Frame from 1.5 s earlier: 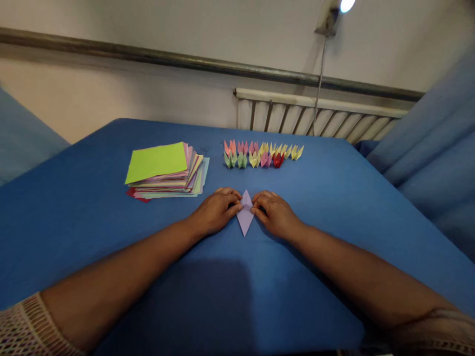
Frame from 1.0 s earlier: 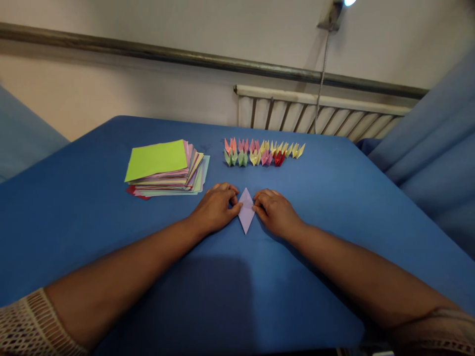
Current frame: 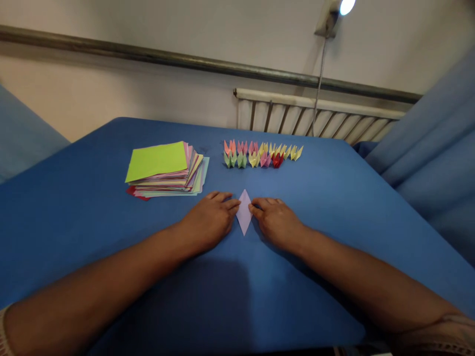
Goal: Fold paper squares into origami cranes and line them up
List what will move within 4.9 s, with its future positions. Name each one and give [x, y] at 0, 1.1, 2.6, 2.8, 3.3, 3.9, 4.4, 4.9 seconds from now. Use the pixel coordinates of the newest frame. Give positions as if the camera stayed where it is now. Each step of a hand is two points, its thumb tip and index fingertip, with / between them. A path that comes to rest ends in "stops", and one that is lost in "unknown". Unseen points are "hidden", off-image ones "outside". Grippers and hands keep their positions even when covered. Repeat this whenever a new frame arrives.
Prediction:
lavender folded origami paper: [244, 212] [245, 210] [248, 199] [249, 199] [245, 204] [247, 198] [242, 193] [241, 192]
left hand: [238, 219]/[244, 212] [244, 210]/[237, 201] [252, 209]/[247, 198] [249, 205]/[247, 196] [246, 203]/[242, 206] [248, 213]/[241, 179] [243, 194]/[245, 193] [241, 191]/[243, 189]
right hand: [259, 217]/[248, 208] [256, 217]/[251, 215] [247, 205]/[250, 201] [251, 202]/[250, 201] [256, 198]/[257, 202] [260, 191]/[258, 199] [257, 193]/[254, 199] [250, 205]/[251, 202]

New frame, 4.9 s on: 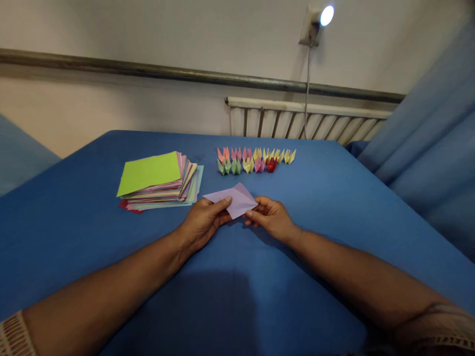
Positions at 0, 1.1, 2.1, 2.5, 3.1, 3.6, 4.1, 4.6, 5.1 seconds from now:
lavender folded origami paper: [235, 200] [236, 200] [244, 221] [239, 217] [237, 219] [241, 227] [239, 227] [229, 211] [247, 209]
left hand: [235, 199]/[238, 197] [234, 201]/[238, 199] [243, 212]/[243, 229] [243, 212]/[243, 215] [244, 211]/[242, 213] [244, 212]/[242, 215] [245, 212]/[240, 216] [231, 196]/[228, 201] [231, 197]/[242, 204]
right hand: [245, 213]/[246, 209] [254, 201]/[249, 209] [248, 212]/[251, 213] [248, 211]/[250, 210] [244, 212]/[250, 214] [243, 217]/[252, 221] [242, 220]/[249, 223] [241, 231]/[246, 226] [252, 202]/[257, 211]

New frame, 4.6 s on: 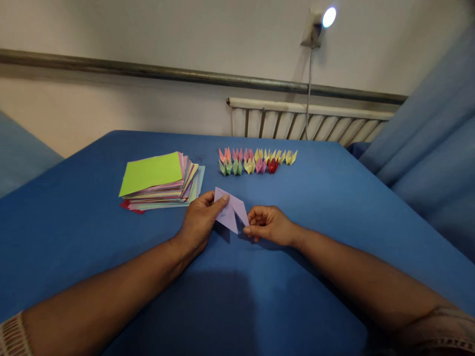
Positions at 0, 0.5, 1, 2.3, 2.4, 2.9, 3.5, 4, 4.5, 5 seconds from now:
lavender folded origami paper: [231, 211] [249, 209] [244, 212] [247, 230] [245, 225] [244, 209] [243, 214] [245, 214] [243, 214] [245, 207]
left hand: [232, 196]/[230, 201] [232, 197]/[244, 204] [242, 209]/[235, 207] [247, 212]/[242, 214] [244, 209]/[238, 211] [237, 206]/[229, 210] [233, 222]/[249, 220] [243, 216]/[245, 212] [244, 213]/[246, 207] [246, 203]/[244, 202]
right hand: [242, 231]/[248, 226] [253, 202]/[259, 211] [246, 212]/[253, 216] [245, 224]/[251, 230] [243, 230]/[248, 227] [249, 210]/[253, 210] [267, 208]/[261, 202] [250, 247]/[246, 221] [248, 245]/[246, 224] [249, 225]/[249, 210]

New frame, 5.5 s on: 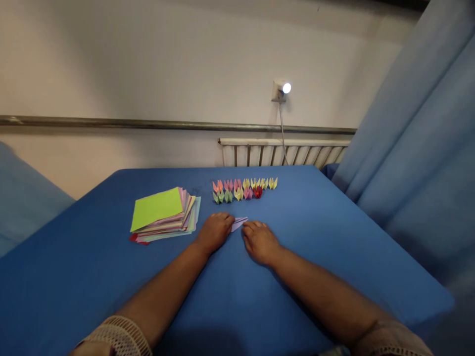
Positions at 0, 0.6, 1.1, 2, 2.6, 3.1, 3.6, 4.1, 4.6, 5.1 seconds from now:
left hand: [235, 224]/[234, 224] [233, 223]/[232, 226] [236, 223]/[238, 224] [234, 224]/[238, 225] [233, 223]/[237, 225] [234, 224]/[240, 224] [234, 223]/[239, 224] [234, 224]/[239, 224] [233, 224]/[238, 225] [232, 222]/[229, 216]
right hand: [245, 236]/[241, 233] [245, 231]/[241, 220] [247, 232]/[245, 221] [247, 229]/[250, 217] [247, 230]/[248, 218] [249, 228]/[250, 217] [249, 229]/[247, 221] [247, 229]/[248, 222] [247, 229]/[245, 218] [250, 228]/[249, 220]

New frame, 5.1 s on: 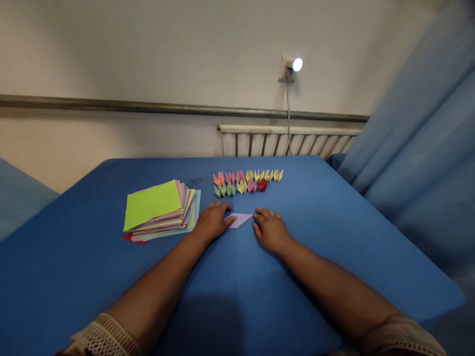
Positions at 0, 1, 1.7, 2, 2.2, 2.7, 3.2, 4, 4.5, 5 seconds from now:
left hand: [235, 217]/[231, 210] [236, 221]/[235, 218] [237, 224]/[232, 215] [240, 224]/[232, 217] [241, 223]/[235, 218] [238, 211]/[233, 214] [239, 207]/[235, 209] [242, 212]/[238, 212] [241, 212]/[236, 212] [242, 216]/[237, 215]
right hand: [255, 224]/[252, 215] [257, 219]/[255, 207] [242, 224]/[243, 212] [241, 226]/[243, 215] [241, 225]/[243, 216] [241, 213]/[244, 204] [239, 208]/[243, 211] [241, 207]/[243, 209] [241, 207]/[243, 208] [245, 201]/[242, 209]

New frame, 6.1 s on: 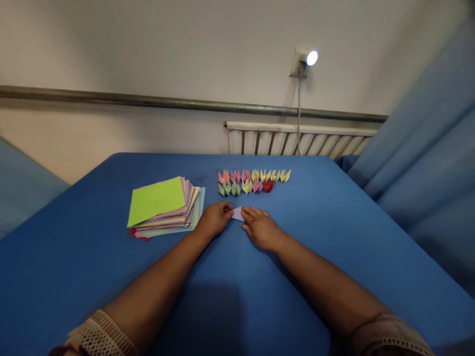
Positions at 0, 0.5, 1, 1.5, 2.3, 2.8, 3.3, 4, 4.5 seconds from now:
left hand: [234, 212]/[235, 213] [239, 221]/[243, 206] [225, 219]/[227, 218] [226, 219]/[230, 211] [225, 220]/[229, 218] [225, 219]/[230, 216] [230, 224]/[234, 215] [241, 226]/[244, 223] [236, 220]/[236, 221]
right hand: [243, 226]/[238, 213] [245, 228]/[240, 212] [250, 224]/[245, 214] [250, 224]/[245, 214] [250, 223]/[244, 214] [250, 223]/[245, 214] [250, 223]/[244, 214] [246, 225]/[244, 217] [249, 220]/[248, 219]

